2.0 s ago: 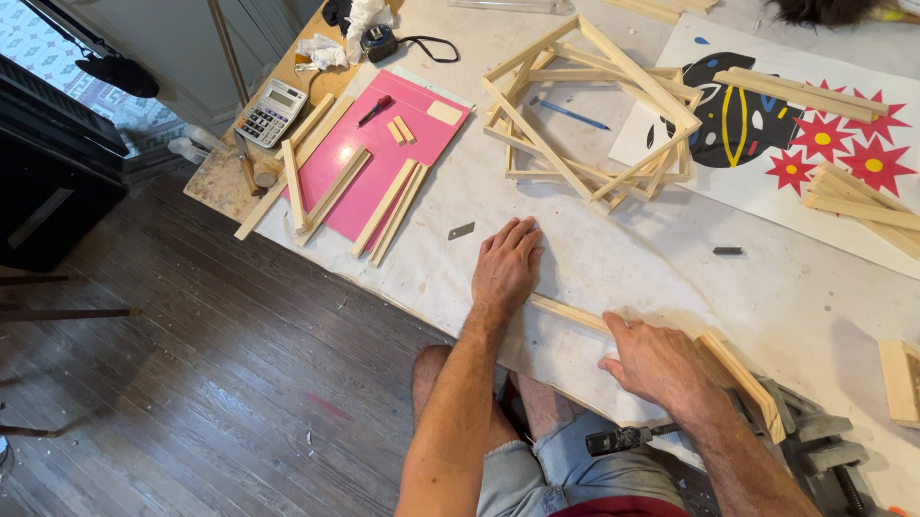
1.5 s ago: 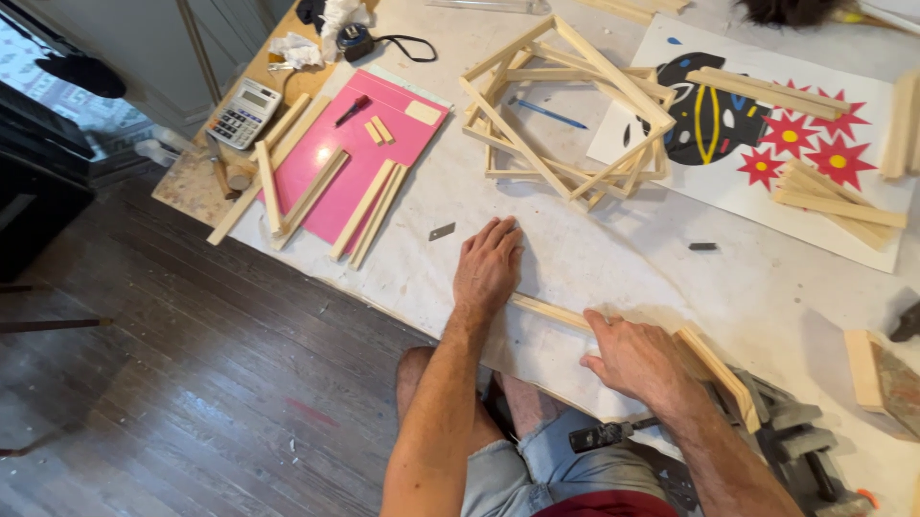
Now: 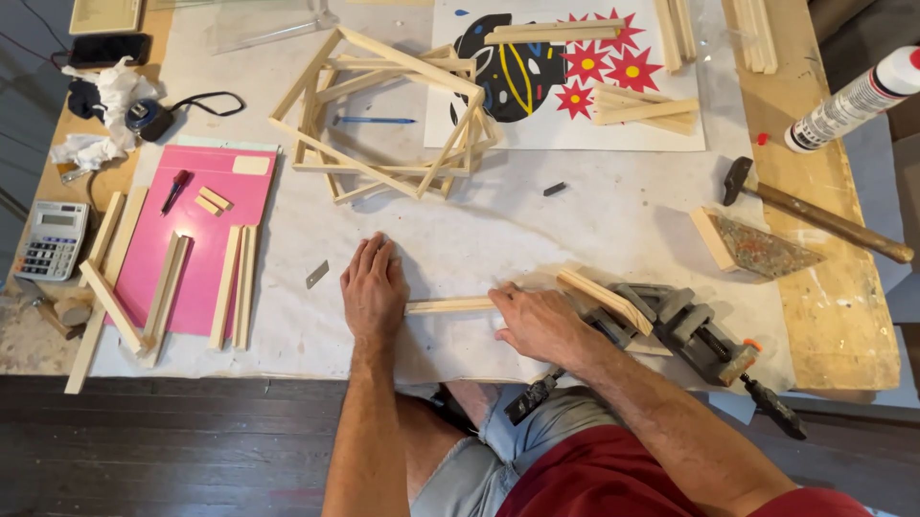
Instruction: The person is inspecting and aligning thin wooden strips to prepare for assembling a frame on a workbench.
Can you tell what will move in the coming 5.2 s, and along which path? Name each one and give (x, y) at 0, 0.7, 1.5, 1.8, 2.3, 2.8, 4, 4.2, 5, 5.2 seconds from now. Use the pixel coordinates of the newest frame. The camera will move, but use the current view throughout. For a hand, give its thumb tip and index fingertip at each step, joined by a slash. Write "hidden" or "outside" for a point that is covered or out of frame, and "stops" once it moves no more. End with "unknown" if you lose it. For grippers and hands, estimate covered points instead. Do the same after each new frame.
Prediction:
thin wooden strip: (457, 307) (460, 307) (466, 309) (469, 317) (460, 324) (467, 337) (461, 336) (461, 333) (518, 253) (546, 255)
thin wooden strip: (457, 302) (460, 300) (464, 303) (467, 306) (456, 311) (461, 324) (461, 326) (461, 326) (461, 333) (452, 331)
left hand: (397, 262)/(391, 245) (397, 263)/(390, 246) (379, 279)/(382, 272) (419, 332)/(416, 321) (423, 336)/(415, 335) (420, 333)/(410, 322) (424, 346)/(414, 328) (424, 343)/(400, 317) (416, 333)/(397, 318) (409, 330)/(394, 317)
right hand: (499, 335)/(496, 300) (500, 329)/(496, 296) (538, 308)/(530, 294) (529, 333)/(518, 319) (515, 322)/(508, 308) (514, 337)/(510, 327) (512, 348)/(505, 327) (512, 344)/(505, 325) (503, 321)/(507, 309) (493, 314)/(499, 304)

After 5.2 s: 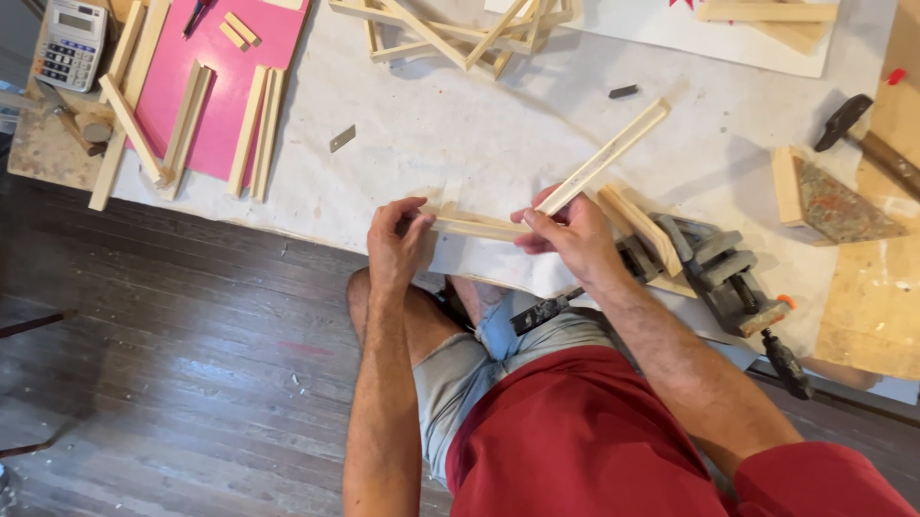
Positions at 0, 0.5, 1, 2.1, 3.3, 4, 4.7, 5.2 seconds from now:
thin wooden strip: (601, 159) (607, 174) (548, 202) (494, 191) (505, 197) stops
thin wooden strip: (477, 225) (474, 218) hidden (492, 177) stops
left hand: (434, 215)/(420, 199) (435, 216)/(408, 192) (496, 132)/(486, 102) (458, 164)/(429, 127) (451, 147)/(433, 128) stops
right hand: (526, 214)/(535, 205) (542, 188)/(536, 174) (494, 234)/(487, 223) (636, 143)/(622, 137) outside stops

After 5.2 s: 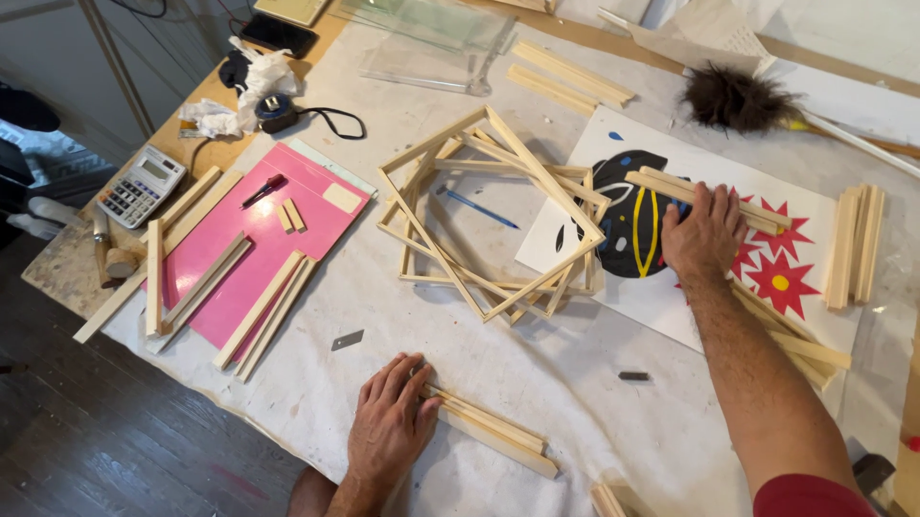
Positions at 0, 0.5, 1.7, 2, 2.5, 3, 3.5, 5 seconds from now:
bunch of thin wooden strips: (569, 78) (569, 78) (569, 78) (569, 78) (569, 78) (554, 69) (550, 73) outside
left hand: (440, 398)/(430, 369) (439, 398)/(432, 369) (443, 326)/(427, 341) (448, 322)/(431, 337) (448, 314)/(430, 335) (447, 311)/(429, 334) (446, 312)/(428, 337) outside
right hand: (673, 207)/(699, 187) (672, 204)/(699, 184) (672, 205)/(701, 183) (676, 205)/(703, 182) (590, 123)/(597, 97) (554, 104)/(590, 55) (558, 98)/(581, 80) outside

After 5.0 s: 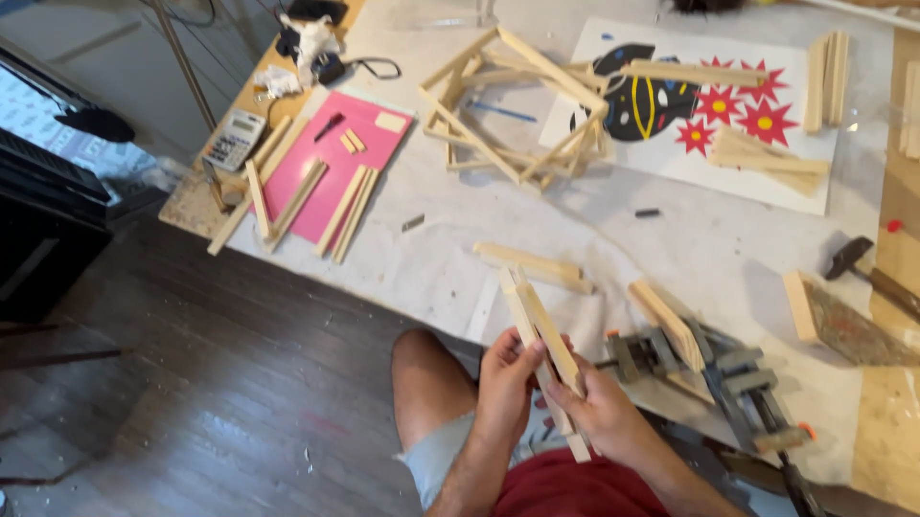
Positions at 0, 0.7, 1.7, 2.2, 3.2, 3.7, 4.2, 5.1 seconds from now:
bunch of thin wooden strips: (538, 359) (553, 373) (576, 374) (586, 370) (602, 389) (539, 354) (547, 360) (575, 377)
single pale wooden strip: (551, 336) (594, 366) (599, 376) (607, 383) (596, 365) (623, 349) (630, 336) (639, 364)
left hand: (544, 342)/(543, 339) (546, 357)/(554, 331) (553, 338)/(574, 334) (599, 358)/(609, 326) (581, 419)/(581, 386) (554, 349)/(544, 328) (559, 353)/(550, 332) (579, 364)/(578, 342)
right hand: (545, 384)/(539, 360) (569, 402)/(573, 384) (580, 394)/(589, 394) (585, 387)/(594, 384) (565, 424)/(569, 415) (602, 383)/(580, 355) (609, 375)/(603, 357) (598, 377)/(607, 361)

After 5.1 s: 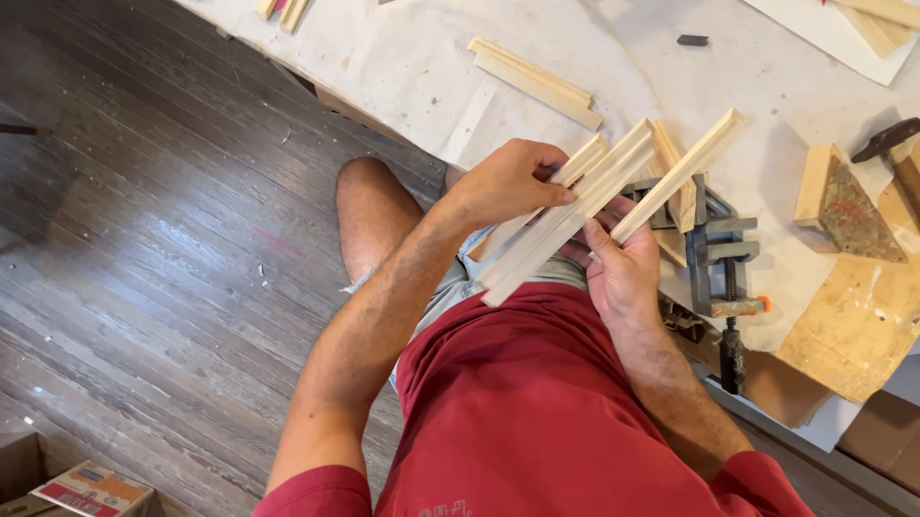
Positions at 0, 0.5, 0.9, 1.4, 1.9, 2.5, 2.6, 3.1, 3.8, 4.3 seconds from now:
bunch of thin wooden strips: (561, 215) (556, 216) (560, 216) (556, 230) (544, 224) (531, 210) (533, 208) (539, 180) (549, 180) (556, 184)
single pale wooden strip: (670, 182) (661, 183) (671, 185) (667, 185) (693, 110) (746, 89) (762, 92) stops
left hand: (570, 200)/(574, 177) (570, 205)/(574, 182) (571, 208)/(577, 185) (573, 220)/(568, 193) (561, 208)/(548, 185) (540, 187)/(529, 164) (543, 184)/(530, 164) (553, 167)/(533, 154) (564, 173)/(545, 160) (570, 179)/(554, 165)
right hand: (588, 217)/(601, 202) (584, 221)/(593, 208) (587, 221)/(595, 207) (582, 227)/(587, 213) (640, 172)/(648, 166) (755, 132)/(782, 117) (745, 130)/(777, 100) (550, 219)/(560, 203) (551, 215)/(556, 227) (560, 221)/(564, 235)

